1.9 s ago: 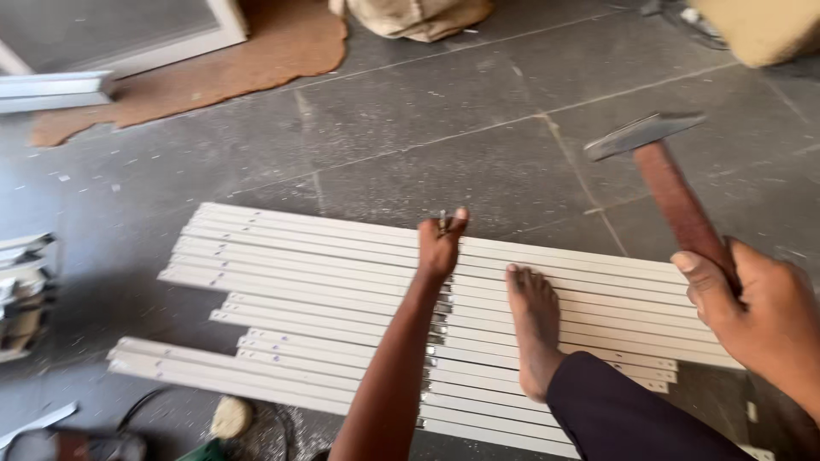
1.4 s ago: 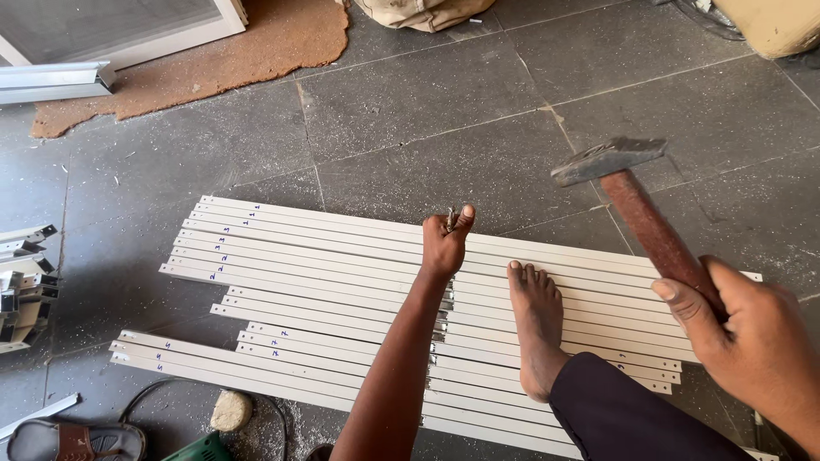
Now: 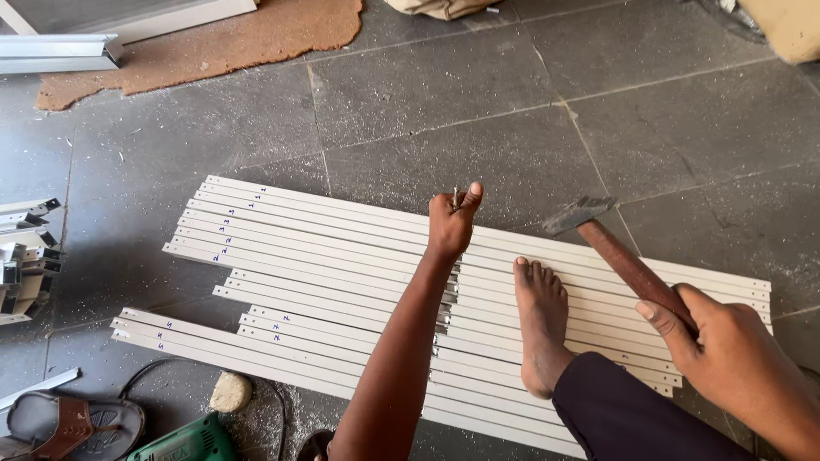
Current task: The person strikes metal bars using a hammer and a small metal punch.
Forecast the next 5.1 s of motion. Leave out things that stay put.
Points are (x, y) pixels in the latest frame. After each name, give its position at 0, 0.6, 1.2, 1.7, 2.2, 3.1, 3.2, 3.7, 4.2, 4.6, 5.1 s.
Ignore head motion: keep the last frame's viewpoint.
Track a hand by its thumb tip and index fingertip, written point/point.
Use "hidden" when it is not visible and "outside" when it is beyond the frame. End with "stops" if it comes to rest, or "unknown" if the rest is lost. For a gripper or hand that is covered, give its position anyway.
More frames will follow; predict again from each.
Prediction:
hammer with wooden handle: (612, 254) (529, 222) (570, 217) (547, 207) (579, 210) (539, 226) (542, 223) (547, 221) (551, 218) (553, 218) (563, 197)
small metal punch: (455, 201) (460, 210) (464, 196) (457, 200) (459, 195) (469, 211) (472, 210) (502, 216) (437, 185) (444, 178) (477, 169)
left hand: (479, 181)/(457, 219) (487, 190)/(475, 225) (488, 176)/(470, 218) (481, 176)/(475, 213) (483, 176)/(466, 216) (490, 201)/(484, 218) (493, 199)/(493, 220) (516, 211)/(514, 211) (451, 153)/(446, 189) (462, 154)/(456, 193) (496, 158)/(487, 193)
right hand: (637, 315)/(672, 333) (566, 275)/(600, 282) (583, 278)/(609, 300) (578, 259)/(613, 275) (594, 277)/(620, 297) (567, 282)/(601, 299) (568, 282)/(599, 298) (572, 284)/(594, 295) (576, 280)/(596, 298) (579, 286)/(596, 295) (589, 264)/(611, 281)

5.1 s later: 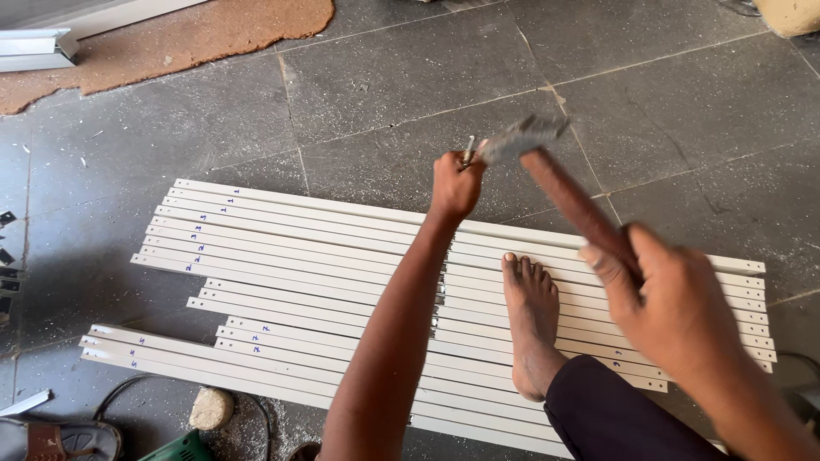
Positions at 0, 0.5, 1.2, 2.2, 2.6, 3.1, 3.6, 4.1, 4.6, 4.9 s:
hammer with wooden handle: (559, 187) (676, 93) outside (771, 251) (668, 177) (626, 185) (620, 189) stops
small metal punch: (468, 154) (478, 147) (440, 162) (452, 150) (470, 158) stops
left hand: (488, 142)/(479, 179) (497, 138)/(476, 180) (458, 144)/(453, 189) (472, 130)/(458, 176) (490, 135)/(469, 183) stops
right hand: (586, 260)/(610, 276) (651, 154)/(645, 187) (631, 282)/(671, 276) (553, 214)/(566, 218) (696, 259)/(706, 277) (652, 265)/(685, 289) (649, 268)/(682, 288) stops

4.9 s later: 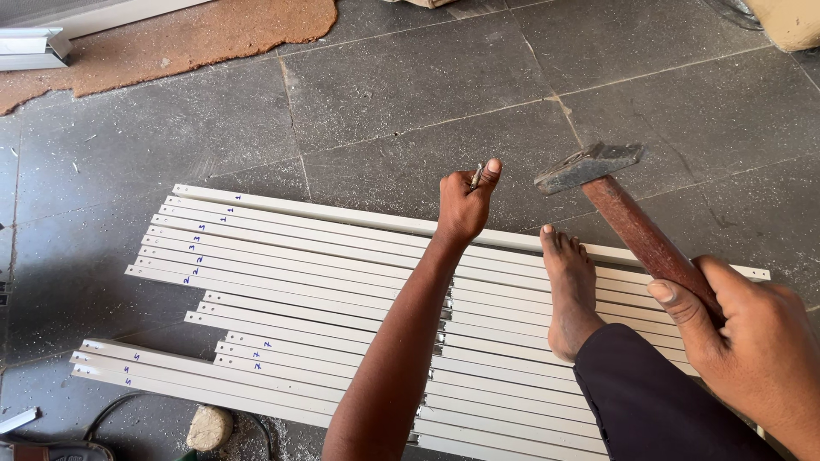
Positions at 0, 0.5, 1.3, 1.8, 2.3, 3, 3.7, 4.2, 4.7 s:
hammer with wooden handle: (621, 213) (604, 190) (603, 114) (633, 184) (580, 157) (616, 149) (562, 171) (596, 229) (595, 224)
small metal punch: (475, 178) (481, 181) (483, 180) (456, 171) (476, 181) (470, 179) (482, 186) (425, 192) (402, 195)
left hand: (495, 159)/(478, 205) (502, 163)/(482, 206) (502, 163)/(484, 205) (478, 156)/(458, 197) (497, 165)/(478, 206) (494, 167)/(477, 206) (502, 173)/(487, 209) (442, 168)/(441, 206) (379, 154)/(401, 185)
right hand: (653, 290)/(681, 307) (639, 256)/(682, 277) (614, 208)/(655, 218) (656, 246)/(708, 271) (608, 226)/(647, 244) (640, 225)/(683, 245) (636, 210)/(635, 223) (626, 292)/(660, 305) (616, 300)/(636, 312)

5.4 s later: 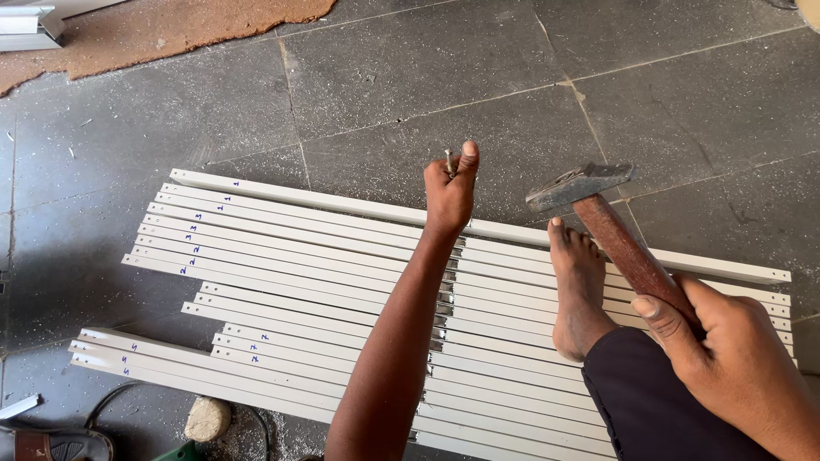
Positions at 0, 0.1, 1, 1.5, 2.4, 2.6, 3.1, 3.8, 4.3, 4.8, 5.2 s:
hammer with wooden handle: (610, 233) (609, 234) (608, 238) (577, 180) (629, 179) (544, 194) (637, 235) (631, 241) (626, 244) (611, 235) (597, 233)
small metal punch: (450, 166) (450, 167) (456, 171) (482, 181) (473, 180) (472, 190) (442, 170) (439, 172) (446, 173) (465, 179) (472, 198)
left hand: (467, 147)/(461, 190) (471, 145)/(463, 190) (479, 151)/(465, 195) (511, 162)/(490, 205) (495, 162)/(474, 204) (495, 170)/(478, 211) (466, 147)/(455, 190) (462, 150)/(456, 194) (468, 151)/(458, 195) (484, 158)/(470, 201) (500, 164)/(480, 208)
right hand: (640, 312)/(657, 321) (640, 314)/(659, 325) (639, 316)/(659, 330) (633, 258)/(679, 266) (648, 276)/(688, 292) (619, 250)/(654, 262) (657, 313)/(681, 327) (653, 316)/(679, 336) (650, 321)/(672, 339) (638, 308)/(675, 324) (645, 289)/(681, 296)

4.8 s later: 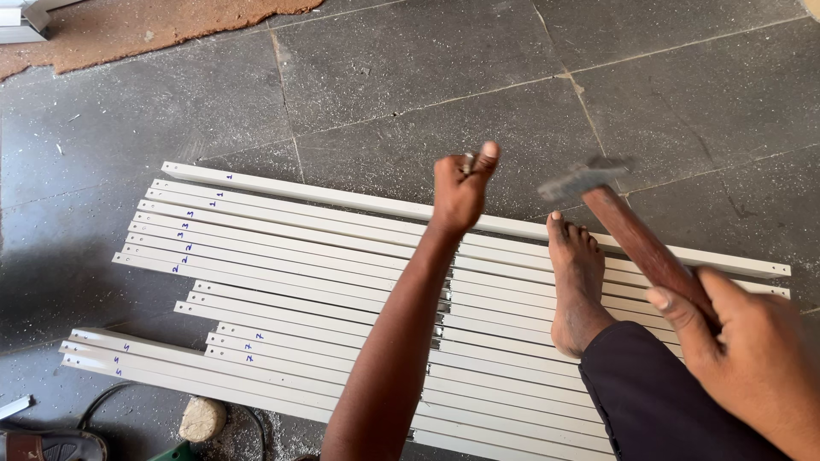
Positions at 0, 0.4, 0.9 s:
hammer with wooden handle: (620, 223) (605, 222) (638, 234)
small metal punch: (468, 166) (475, 186) (469, 159)
left hand: (488, 145)/(473, 189) (504, 150)/(483, 196) (496, 134)/(469, 184)
right hand: (648, 299)/(685, 314) (656, 280)/(692, 286) (664, 312)/(686, 325)

